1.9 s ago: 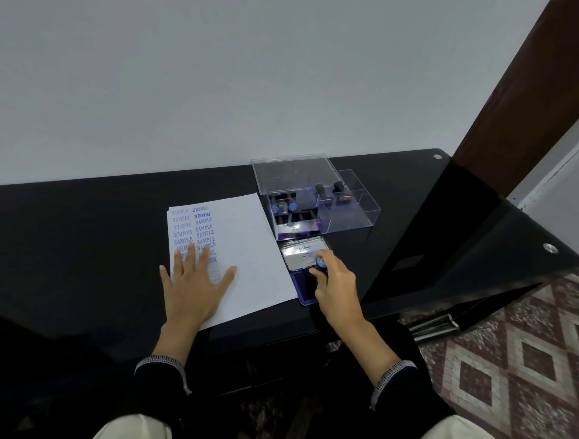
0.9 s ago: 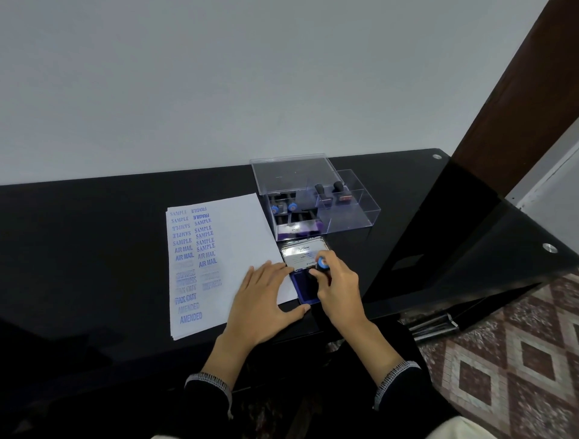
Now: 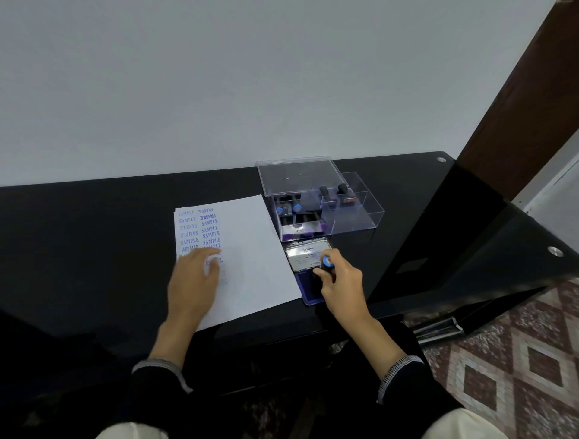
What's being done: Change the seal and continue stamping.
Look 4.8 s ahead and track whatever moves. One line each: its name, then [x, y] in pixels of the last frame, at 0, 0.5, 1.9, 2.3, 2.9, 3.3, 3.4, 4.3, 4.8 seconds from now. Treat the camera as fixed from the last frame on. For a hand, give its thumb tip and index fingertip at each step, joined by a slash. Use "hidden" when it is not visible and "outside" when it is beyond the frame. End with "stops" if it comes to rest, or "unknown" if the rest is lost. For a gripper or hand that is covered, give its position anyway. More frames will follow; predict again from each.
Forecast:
black stamp with light blue cap: [327, 266] [323, 267] [219, 279] [217, 283] [214, 282] [215, 280] [214, 281] [215, 282] [262, 261]
left hand: [214, 258]/[219, 249] [203, 270]/[173, 260] [197, 297]/[186, 268] [197, 297]/[186, 268] [191, 294]/[186, 268] stops
right hand: [323, 271]/[321, 261] [321, 274]/[317, 258] [210, 279]/[215, 267] [208, 284]/[213, 272] [205, 283]/[212, 271] [203, 277]/[210, 266] [206, 280]/[211, 269] [206, 282]/[210, 269] [267, 253]/[265, 254]

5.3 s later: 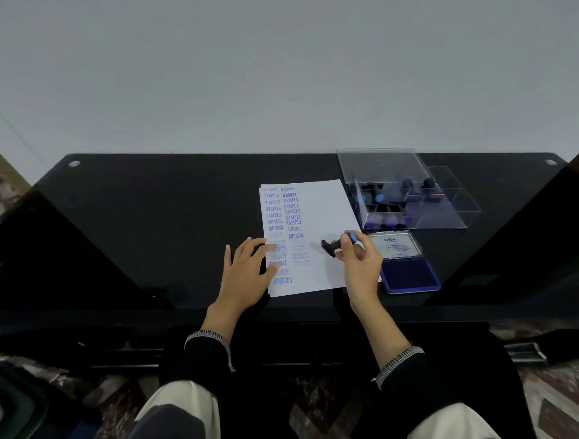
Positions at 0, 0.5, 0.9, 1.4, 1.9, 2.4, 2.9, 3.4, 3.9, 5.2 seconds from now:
black stamp with light blue cap: [338, 243] [442, 261] [424, 270] [422, 268] [426, 276] [424, 271] [421, 265] [423, 270] stops
white paper sheet with two columns of blue stamp marks: [313, 234] [313, 234] [313, 234] [313, 234] [313, 234] [313, 234] [313, 234] [303, 209] [295, 219] [313, 238]
left hand: [274, 259]/[273, 243] [389, 283]/[377, 249] [396, 290]/[380, 255] [396, 289]/[380, 253] [396, 288]/[381, 253] [396, 289]/[380, 254] [396, 289]/[380, 254] [312, 249]/[313, 232] [306, 246]/[273, 223] [291, 252]/[279, 239]
right hand: [345, 234]/[345, 232] [438, 258]/[440, 252] [420, 269]/[423, 255] [420, 268]/[422, 258] [423, 278]/[425, 266] [421, 271]/[424, 259] [418, 264]/[419, 254] [419, 273]/[422, 260] stops

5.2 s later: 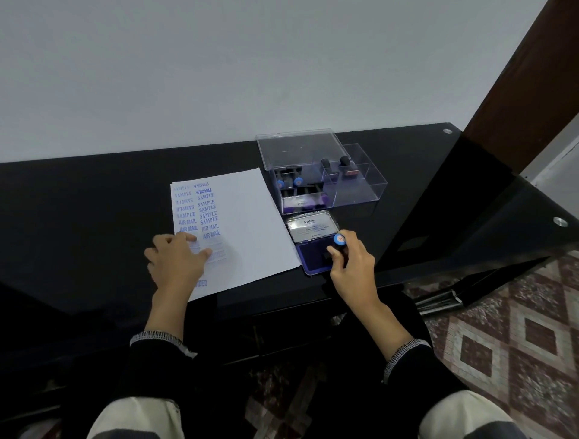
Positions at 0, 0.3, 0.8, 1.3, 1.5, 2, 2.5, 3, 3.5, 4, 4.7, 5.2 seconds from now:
black stamp with light blue cap: [337, 246] [336, 243] [335, 246] [335, 242] [338, 234] [329, 235] [326, 234] [223, 249] [217, 256] stops
left hand: [208, 250]/[194, 238] [207, 242]/[198, 226] [201, 243]/[193, 226] [200, 242]/[190, 227] [198, 241]/[189, 226] [185, 240]/[187, 230] [192, 264]/[198, 251] [194, 270]/[205, 262] [194, 271]/[205, 265] [193, 272]/[204, 268] [193, 267]/[189, 246] [188, 263]/[181, 242]
right hand: [332, 248]/[335, 235] [332, 246]/[333, 233] [332, 250]/[335, 239] [332, 247]/[333, 236] [333, 238]/[334, 231] [330, 244]/[328, 230] [320, 236]/[324, 227] [219, 250]/[218, 244] [212, 257]/[213, 249] [214, 259]/[214, 250] [214, 260]/[214, 248] [217, 262]/[216, 253]

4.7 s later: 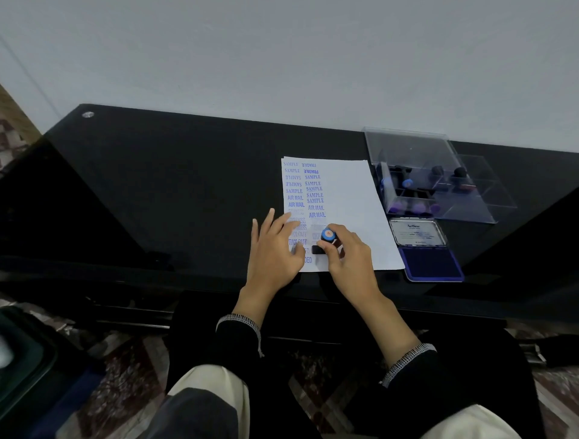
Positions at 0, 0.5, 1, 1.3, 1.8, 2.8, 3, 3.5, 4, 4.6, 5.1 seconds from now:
left hand: [298, 242]/[296, 220] [294, 236]/[289, 215] [298, 234]/[286, 209] [298, 233]/[287, 208] [298, 234]/[288, 209] [315, 243]/[290, 205] [316, 241]/[290, 204] [315, 241]/[290, 203] [316, 242]/[289, 204] [287, 226]/[294, 215] [286, 227]/[294, 215]

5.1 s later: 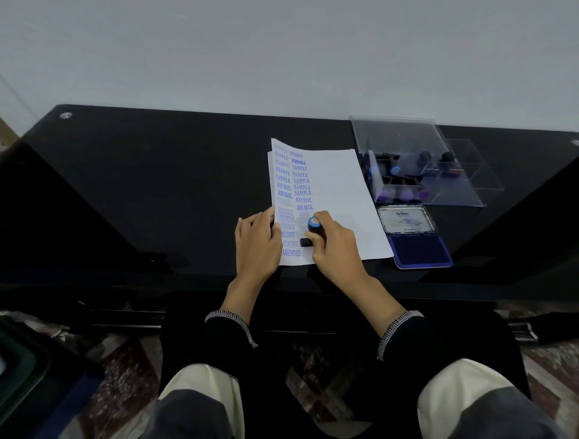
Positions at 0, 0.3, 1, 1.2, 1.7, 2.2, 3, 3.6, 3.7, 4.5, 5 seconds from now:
black stamp with light blue cap: [313, 230] [313, 234] [348, 217] [351, 215] [341, 224] [447, 188] [415, 146] [412, 164] stops
black stamp with dark blue cap: [425, 160] [425, 160] [425, 160] [425, 160] [425, 160] [425, 160] hidden hidden hidden [431, 157] [461, 135]
left hand: [274, 222]/[281, 209] [274, 222]/[281, 208] [275, 224]/[276, 207] [275, 223]/[276, 206] [277, 228]/[277, 214] [346, 203]/[345, 185] [351, 205]/[346, 186] [352, 203]/[347, 186] [352, 203]/[347, 185] [352, 204]/[346, 187] [352, 206]/[348, 194]
right hand: [312, 232]/[313, 224] [312, 237]/[314, 226] [344, 216]/[347, 210] [348, 213]/[351, 206] [338, 227]/[344, 218] [438, 188]/[445, 180] [422, 149]/[420, 141] [415, 151]/[413, 144] [412, 155]/[412, 146] [427, 154]/[437, 150] [456, 134]/[468, 127]

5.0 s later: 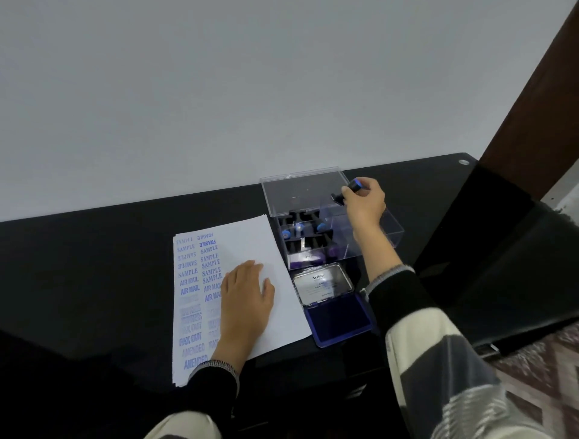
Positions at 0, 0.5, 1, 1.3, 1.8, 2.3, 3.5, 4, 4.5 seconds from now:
black stamp with dark blue cap: [348, 191] [357, 282] [350, 294] [344, 298] [344, 298] [345, 299] [344, 298] [355, 290] [345, 300]
left hand: [266, 281]/[261, 268] [271, 293]/[278, 280] [318, 344]/[301, 296] [318, 343]/[300, 296] [308, 331]/[300, 298] [188, 305]/[186, 288] [192, 306]/[183, 284] [193, 305]/[183, 286] [191, 311]/[196, 302]
right hand: [346, 189]/[354, 180] [355, 276]/[363, 276] [344, 295]/[341, 289] [344, 303]/[337, 287] [343, 308]/[337, 288] [342, 304]/[339, 292] [341, 303]/[338, 294] [342, 287]/[344, 287] [340, 299]/[338, 295]

